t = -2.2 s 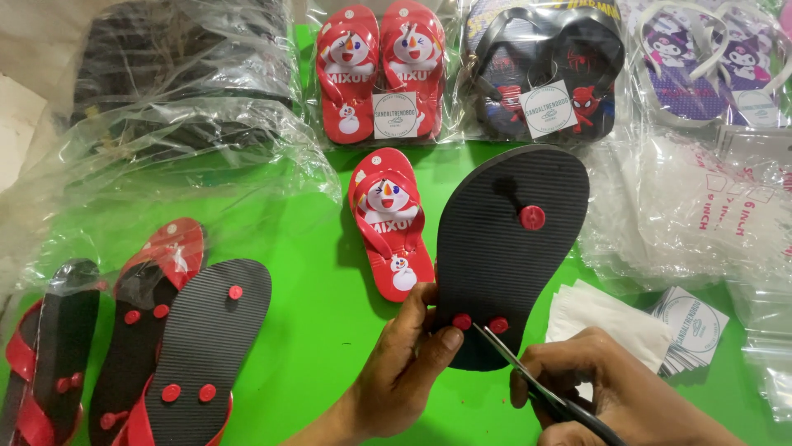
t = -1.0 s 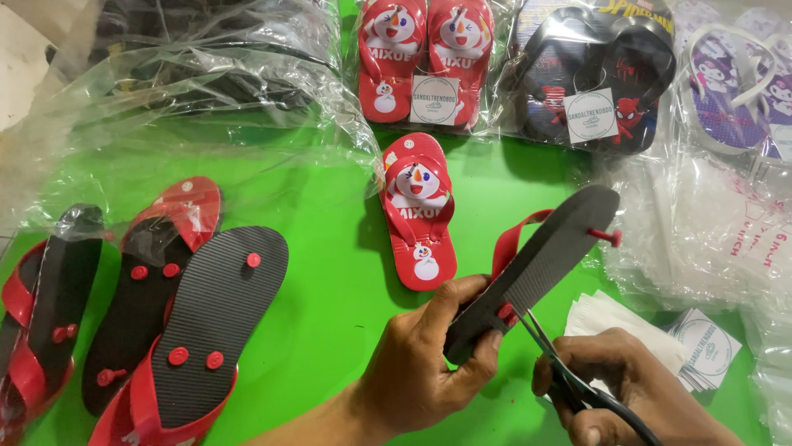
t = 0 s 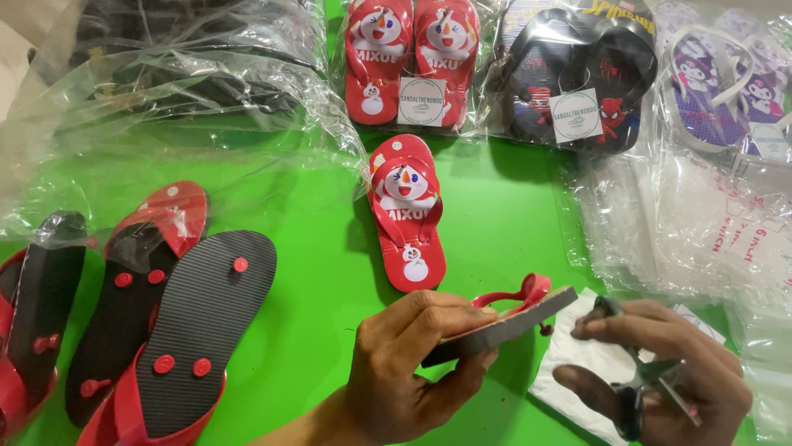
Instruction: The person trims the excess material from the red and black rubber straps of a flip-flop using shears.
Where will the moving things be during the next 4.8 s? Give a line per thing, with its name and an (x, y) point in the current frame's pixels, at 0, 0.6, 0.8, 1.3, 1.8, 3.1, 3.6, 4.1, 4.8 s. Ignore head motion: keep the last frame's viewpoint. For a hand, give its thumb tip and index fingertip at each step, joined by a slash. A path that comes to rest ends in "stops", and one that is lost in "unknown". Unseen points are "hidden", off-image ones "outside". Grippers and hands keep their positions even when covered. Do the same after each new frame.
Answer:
red cartoon flip-flop with black sole: (502, 325) (483, 306) (436, 298) (460, 296) (490, 318) (495, 322) (496, 334) (501, 333) (496, 350)
black-handled scissors: (646, 374) (580, 312) (555, 328) (498, 362) (533, 381) stops
left hand: (490, 343)/(491, 316) (486, 335)/(481, 298) (443, 310)/(444, 281) (467, 323)/(450, 298) (497, 347)/(491, 323) (495, 359)/(484, 316) (513, 350)/(499, 320) (499, 349)/(499, 314) (517, 365)/(500, 320)
right hand: (552, 375)/(586, 325) (520, 324)/(531, 266) (513, 361)/(515, 306) (511, 380)/(490, 327) (507, 326)/(499, 303) (531, 336)/(521, 319) (519, 351)/(509, 313) (515, 344)/(506, 319) (523, 353)/(530, 339)

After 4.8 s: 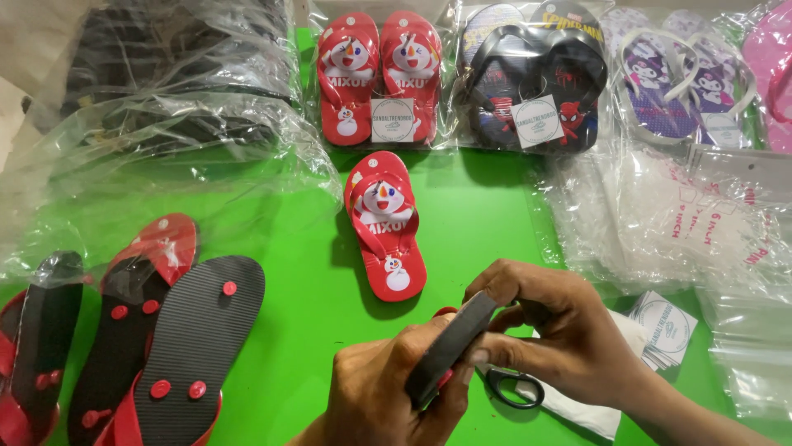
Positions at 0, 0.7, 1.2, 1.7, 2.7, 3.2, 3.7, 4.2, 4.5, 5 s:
red cartoon flip-flop with black sole: (450, 348) (436, 328) (457, 348) (467, 351) (452, 370) (470, 317) (478, 327) (461, 334) (473, 335) (487, 344)
left hand: (469, 360)/(452, 320) (460, 335)/(453, 288) (471, 360)/(452, 358) (461, 400)/(472, 387) (491, 424)/(487, 413) (441, 338)/(436, 315) (466, 344)/(466, 318) (446, 322)/(439, 302) (462, 341)/(453, 324) (481, 365)/(472, 335)
right hand: (473, 348)/(483, 335) (470, 325)/(463, 310) (498, 363)/(500, 351) (510, 400)/(503, 367) (517, 427)/(516, 408) (508, 336)/(511, 302) (485, 340)/(485, 306) (510, 302)/(478, 268) (485, 330)/(466, 295) (501, 365)/(484, 345)

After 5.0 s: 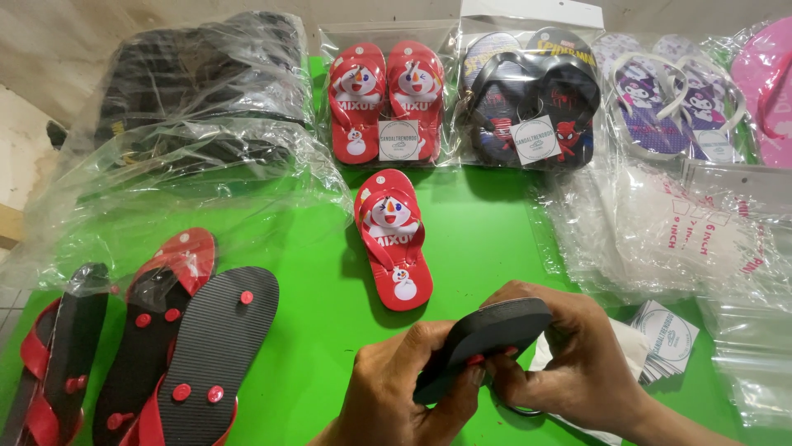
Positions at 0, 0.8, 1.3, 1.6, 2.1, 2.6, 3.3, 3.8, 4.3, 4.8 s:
red cartoon flip-flop with black sole: (483, 344) (486, 340) (491, 343) (497, 358) (487, 322) (488, 301) (483, 286) (502, 303) (509, 314) (490, 285)
left hand: (477, 363)/(468, 335) (477, 360)/(467, 325) (478, 358)/(477, 329) (480, 361)/(483, 348) (464, 376)/(481, 389) (457, 365)/(460, 369) (463, 351)/(461, 345) (478, 370)/(452, 374) (490, 385)/(479, 381) (476, 354)/(479, 335)
right hand: (496, 366)/(480, 346) (489, 358)/(482, 342) (487, 361)/(485, 336) (494, 349)/(493, 345) (542, 406)/(495, 371) (503, 341)/(478, 321) (514, 310)/(496, 332) (487, 355)/(469, 348) (501, 367)/(477, 361) (529, 322)/(487, 312)

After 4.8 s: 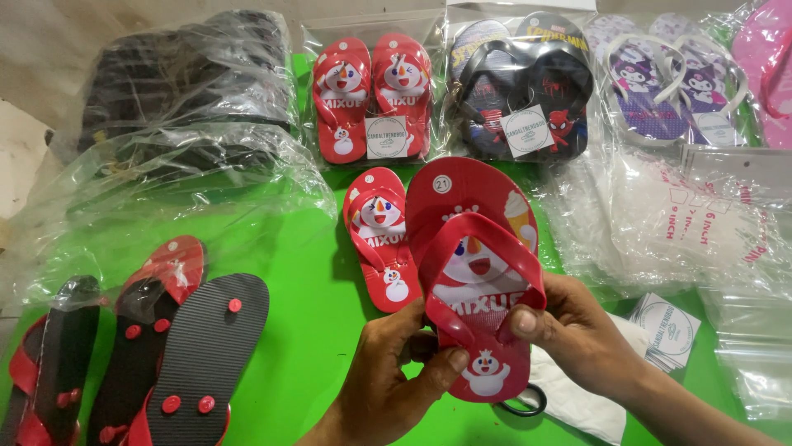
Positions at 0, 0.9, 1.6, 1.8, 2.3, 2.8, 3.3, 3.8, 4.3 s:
red cartoon flip-flop with black sole: (478, 280) (373, 267) (373, 266) (369, 265) (356, 261) (383, 272) (389, 272) (395, 288) (396, 289)
black-handled scissors: (514, 399) (514, 399) (432, 375) (446, 375) (478, 378) (394, 370) (396, 371) (391, 383) (385, 391)
left hand: (463, 352)/(468, 332) (418, 331)/(421, 328) (421, 333)/(418, 327) (418, 331)/(418, 322) (400, 323)/(409, 318) (423, 336)/(424, 319) (423, 337)/(418, 322) (429, 351)/(429, 334) (432, 350)/(434, 336)
right hand: (515, 317)/(477, 307) (520, 415)/(483, 348) (519, 395)/(479, 351) (529, 391)/(479, 349) (568, 391)/(531, 363) (503, 390)/(504, 325) (513, 400)/(496, 330) (493, 400)/(514, 353) (483, 387)/(518, 354)

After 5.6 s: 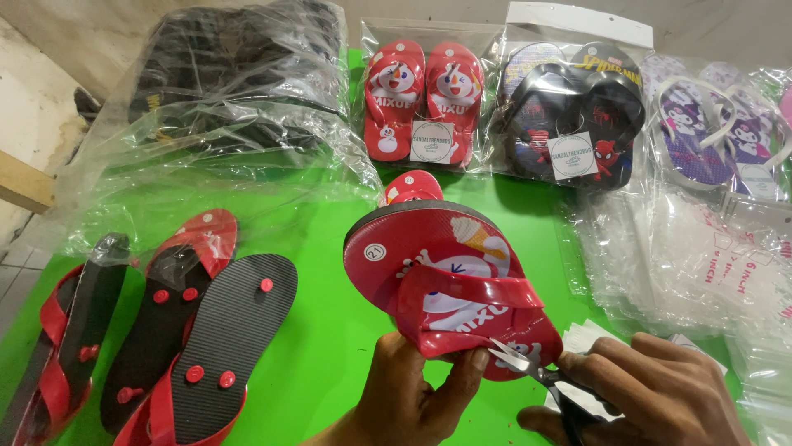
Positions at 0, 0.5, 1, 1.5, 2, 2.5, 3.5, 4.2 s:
red cartoon flip-flop with black sole: (453, 290) (454, 290) (452, 289) (452, 287) (450, 284) (447, 284) (459, 286) (437, 269)
left hand: (481, 353)/(484, 338) (480, 351)/(482, 339) (480, 348)/(483, 337) (481, 347)/(485, 335) (480, 347)/(484, 344) (482, 346)/(489, 336) (484, 351)/(486, 336) (477, 330)/(476, 339)
right hand: (514, 416)/(551, 365) (516, 409)/(549, 363) (516, 396)/(551, 373) (512, 404)/(546, 365) (508, 386)/(549, 363) (504, 395)/(547, 358) (523, 401)/(550, 360) (531, 420)/(554, 365)

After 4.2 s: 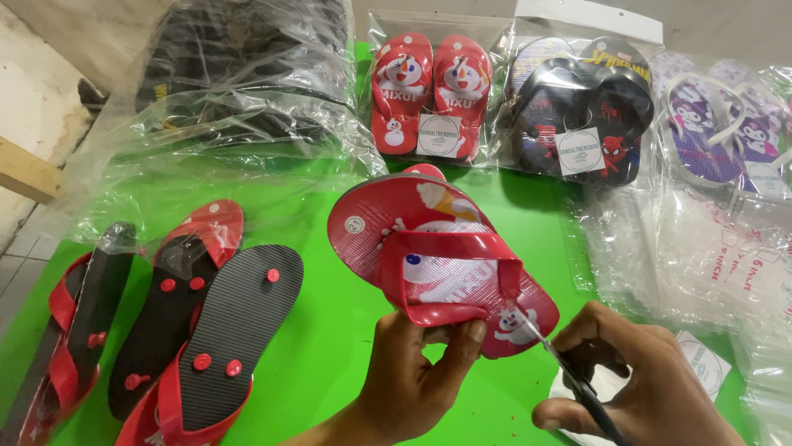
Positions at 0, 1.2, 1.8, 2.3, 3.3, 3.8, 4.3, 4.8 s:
red cartoon flip-flop with black sole: (443, 264) (563, 395) (490, 339) (505, 363) (436, 374) (434, 383) (429, 388) (427, 395)
black-handled scissors: (572, 377) (617, 300) (629, 336) (593, 313) (541, 332) (544, 344) (537, 352) (535, 358)
left hand: (483, 325)/(481, 334) (552, 376)/(524, 382) (477, 312)/(464, 321) (498, 322)/(481, 340) (463, 314)/(426, 344) (467, 323)/(422, 346) (466, 332)/(411, 340) (466, 337)/(429, 362)
right hand: (535, 416)/(558, 362) (575, 332)/(572, 288) (572, 368)/(582, 303) (541, 343)/(554, 307) (541, 325)/(534, 304) (571, 329)/(544, 313) (571, 345)/(543, 323) (570, 344)/(543, 329)

